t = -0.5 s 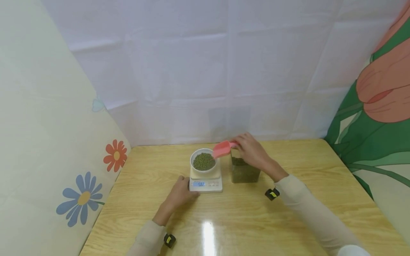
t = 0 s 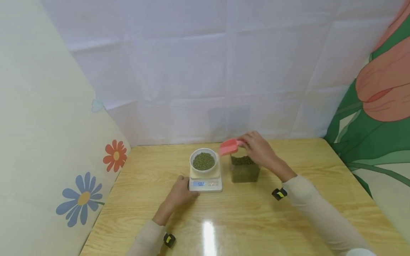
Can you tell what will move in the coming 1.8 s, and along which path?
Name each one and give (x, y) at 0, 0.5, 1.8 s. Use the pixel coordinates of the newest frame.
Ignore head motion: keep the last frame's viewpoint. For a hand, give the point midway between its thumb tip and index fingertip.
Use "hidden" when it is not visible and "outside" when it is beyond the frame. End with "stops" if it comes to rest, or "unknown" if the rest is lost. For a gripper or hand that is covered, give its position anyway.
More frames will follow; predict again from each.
pink plastic scoop: (229, 147) (237, 146) (247, 157)
right hand: (240, 143) (248, 143) (254, 153)

